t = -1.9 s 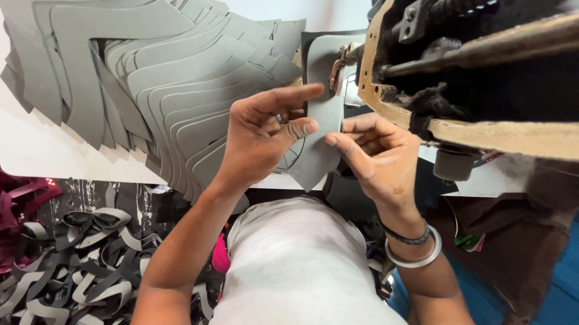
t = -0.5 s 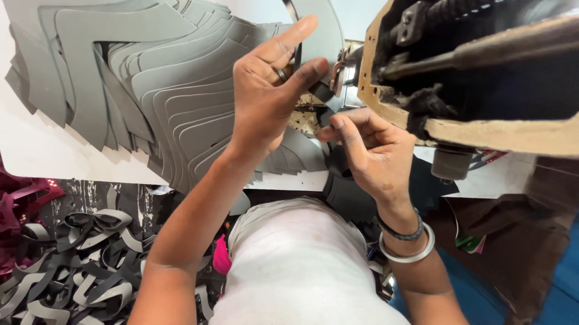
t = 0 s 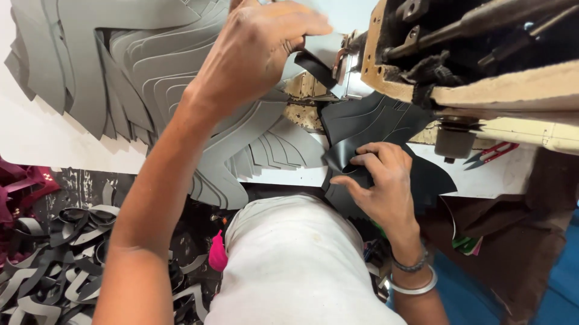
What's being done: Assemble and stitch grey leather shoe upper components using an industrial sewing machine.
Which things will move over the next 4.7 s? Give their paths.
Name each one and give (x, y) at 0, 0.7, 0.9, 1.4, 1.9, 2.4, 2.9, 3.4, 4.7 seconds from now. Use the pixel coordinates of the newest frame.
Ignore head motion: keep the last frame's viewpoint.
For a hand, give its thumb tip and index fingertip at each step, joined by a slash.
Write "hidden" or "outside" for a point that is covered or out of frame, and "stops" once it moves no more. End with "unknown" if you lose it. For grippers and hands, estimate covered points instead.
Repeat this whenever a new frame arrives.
grey leather upper with black lining: (318, 50) (305, 68) (297, 58) (307, 40) stops
grey V-shaped leather piece: (215, 155) (215, 155) (215, 155) (217, 159) (221, 140) (307, 174) (301, 184) (293, 204) (290, 168)
black V-shaped lining piece: (348, 155) (344, 158) (348, 156) (379, 163) (313, 143) (336, 152) (326, 179) (324, 129) (315, 77)
left hand: (285, 37)/(316, 34) (293, 62)/(295, 60) (264, 53)/(278, 43) (221, 165)/(212, 145) (214, 120)/(221, 115) (297, 170)/(310, 164) (302, 175)/(302, 172) (317, 168)/(319, 149) (312, 105)/(307, 63)
right hand: (332, 181)/(355, 165) (344, 175)/(354, 172) (347, 172)/(356, 165) (394, 167)/(395, 166) (324, 152)/(325, 146) (330, 188)/(324, 185) (314, 211)/(315, 202) (301, 233)/(306, 226) (296, 198)/(300, 189)

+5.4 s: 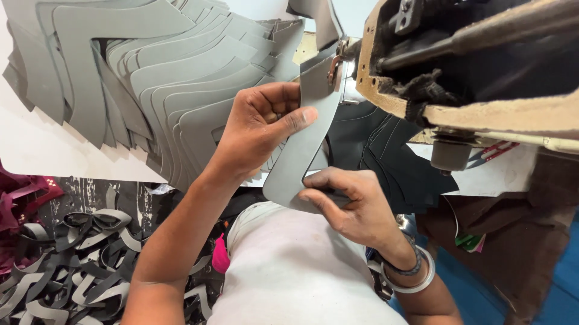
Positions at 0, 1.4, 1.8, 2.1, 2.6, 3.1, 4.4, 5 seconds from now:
grey V-shaped leather piece: (292, 167) (329, 96) (329, 78) (323, 78) (324, 74) (325, 59) (311, 30) (311, 30)
black V-shaped lining piece: (312, 61) (311, 47) (311, 58) (306, 54) (314, 41) (311, 44) hidden hidden
stack of black lining pieces: (380, 149) (380, 149) (380, 149) (380, 149) (380, 149) (380, 149) (380, 149) (398, 173)
grey V-shaped leather piece: (194, 126) (194, 126) (194, 126) (194, 126) (194, 126) (194, 126) (218, 134) (210, 123)
left hand: (311, 117)/(317, 96) (321, 105)/(317, 90) (326, 70)/(319, 43) (311, 98)/(310, 61) (302, 117)/(307, 82) (299, 120)/(307, 99) (227, 150)/(208, 123) (346, 178)/(319, 123)
right hand: (303, 195)/(306, 188) (393, 117)/(373, 113) (362, 142)/(365, 121) (332, 134)/(335, 122) (323, 138)/(325, 133) (311, 153)/(311, 154) (392, 169)/(405, 159) (367, 183)/(414, 133)

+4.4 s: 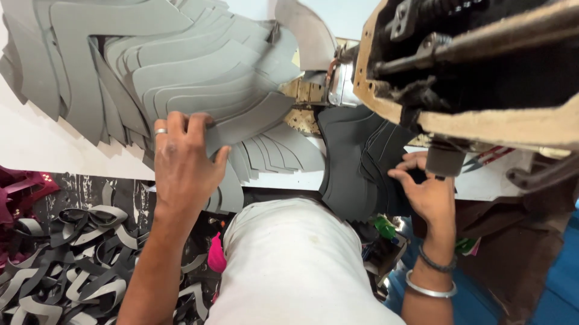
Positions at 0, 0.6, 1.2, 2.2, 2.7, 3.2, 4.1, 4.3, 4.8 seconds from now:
stack of black lining pieces: (366, 158) (391, 177) (409, 181) (394, 168) (393, 164) (424, 181) (441, 215) (433, 211) (448, 202)
left hand: (226, 151)/(207, 124) (344, 181)/(319, 126) (362, 161)/(331, 114) (360, 148)/(342, 127) (359, 144)/(315, 118) (381, 157)/(372, 136) (381, 156)/(380, 136) (366, 150)/(366, 131) (406, 184)/(380, 146)
right hand: (391, 173)/(404, 163) (365, 187)/(413, 137) (416, 173)/(426, 152) (349, 184)/(376, 156) (341, 176)/(389, 132) (365, 171)/(383, 144) (391, 166)/(402, 170) (389, 165)/(394, 164) (398, 200)/(386, 172)

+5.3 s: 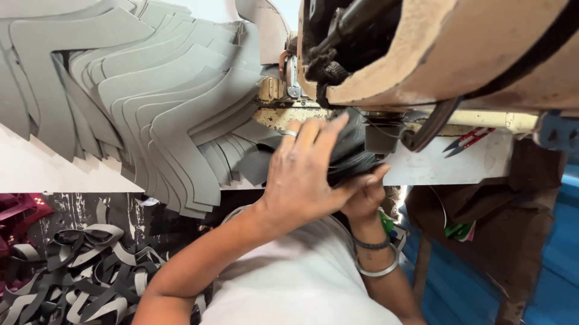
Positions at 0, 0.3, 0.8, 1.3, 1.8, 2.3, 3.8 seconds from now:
stack of black lining pieces: (344, 149) (341, 146) (338, 165) (364, 160) (347, 160) (330, 148) (316, 146)
grey V-shaped leather piece: (172, 128) (172, 128) (172, 128) (172, 128) (172, 128) (172, 128) (199, 149)
left hand: (366, 180)/(334, 114) (364, 175)/(324, 116) (353, 170)/(348, 164) (350, 119)/(336, 111) (337, 128)/(324, 104) (316, 138)/(315, 109) (194, 135)/(200, 130)
right hand: (388, 167)/(355, 132) (388, 155)/(350, 130) (342, 200)/(340, 193) (400, 175)/(393, 156) (357, 145)/(358, 136) (326, 161)/(332, 129) (273, 152)/(268, 144)

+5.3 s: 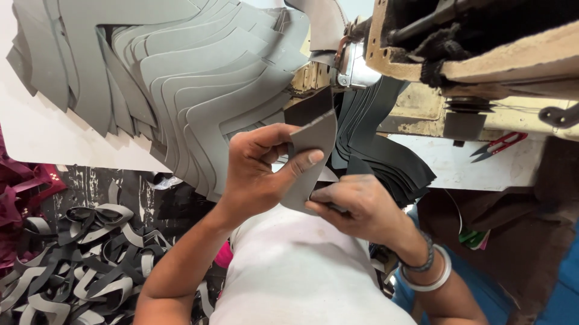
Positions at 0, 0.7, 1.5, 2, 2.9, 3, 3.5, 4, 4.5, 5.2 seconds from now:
grey V-shaped leather piece: (303, 181) (297, 183) (281, 158) (315, 127) (329, 47) (330, 46) (330, 39) outside outside (316, 15)
black V-shaped lining piece: (309, 108) (351, 170) (310, 149) (337, 116) (311, 29) (312, 28) (315, 32) outside outside (320, 54)
grey V-shaped leather piece: (204, 122) (204, 122) (204, 122) (204, 122) (204, 122) (204, 122) (204, 122) (204, 122) (204, 122) (232, 116)
left hand: (316, 159)/(316, 144) (333, 128)/(333, 92) (321, 90)/(327, 50) (323, 90)/(320, 49) (327, 54)/(309, 3) (323, 68)/(305, 12) (307, 104)/(315, 87) (320, 90)/(327, 52) (327, 35)/outside (232, 125)/(217, 105)
right hand: (310, 211)/(316, 204) (300, 213)/(309, 206) (291, 188)/(293, 177) (339, 146)/(335, 135) (353, 113)/(356, 96) (344, 120)/(347, 106) (331, 124)/(334, 121) (328, 111)/(318, 118) (378, 95)/(374, 99) (358, 147)/(370, 140)

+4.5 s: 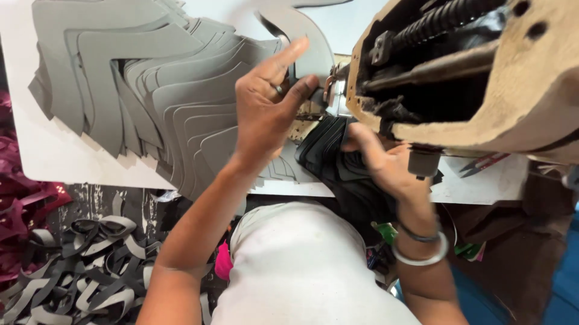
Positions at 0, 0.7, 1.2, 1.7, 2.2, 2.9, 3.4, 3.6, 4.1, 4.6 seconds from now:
grey V-shaped leather piece: (308, 41) (302, 62) stops
black V-shaped lining piece: (276, 32) (307, 93) (307, 93) hidden hidden hidden hidden hidden hidden hidden
grey V-shaped leather piece: (215, 149) (231, 146) (235, 157) (293, 168) (302, 197) (287, 207) (283, 210) (275, 211) (268, 187) (300, 153)
black V-shaped lining piece: hidden (369, 147) (360, 140) (331, 158) (332, 171) (322, 217) (314, 230) (313, 230) (307, 214) (320, 159)
left hand: (311, 80)/(299, 46) (231, 151)/(217, 133) (227, 140)/(232, 145) (296, 174)/(300, 172) (300, 193)/(307, 183) (296, 178)/(299, 162) (308, 167)/(307, 143) (311, 154)/(315, 135) (308, 121)/(311, 95) (299, 139)/(309, 111)
right hand: (360, 126)/(356, 129) (347, 169)/(358, 162) (364, 153)/(375, 146) (320, 185)/(320, 175) (332, 210)/(324, 199) (304, 228)/(306, 223) (291, 236)/(300, 231) (285, 236)/(292, 230) (283, 215)/(284, 206) (330, 174)/(323, 166)

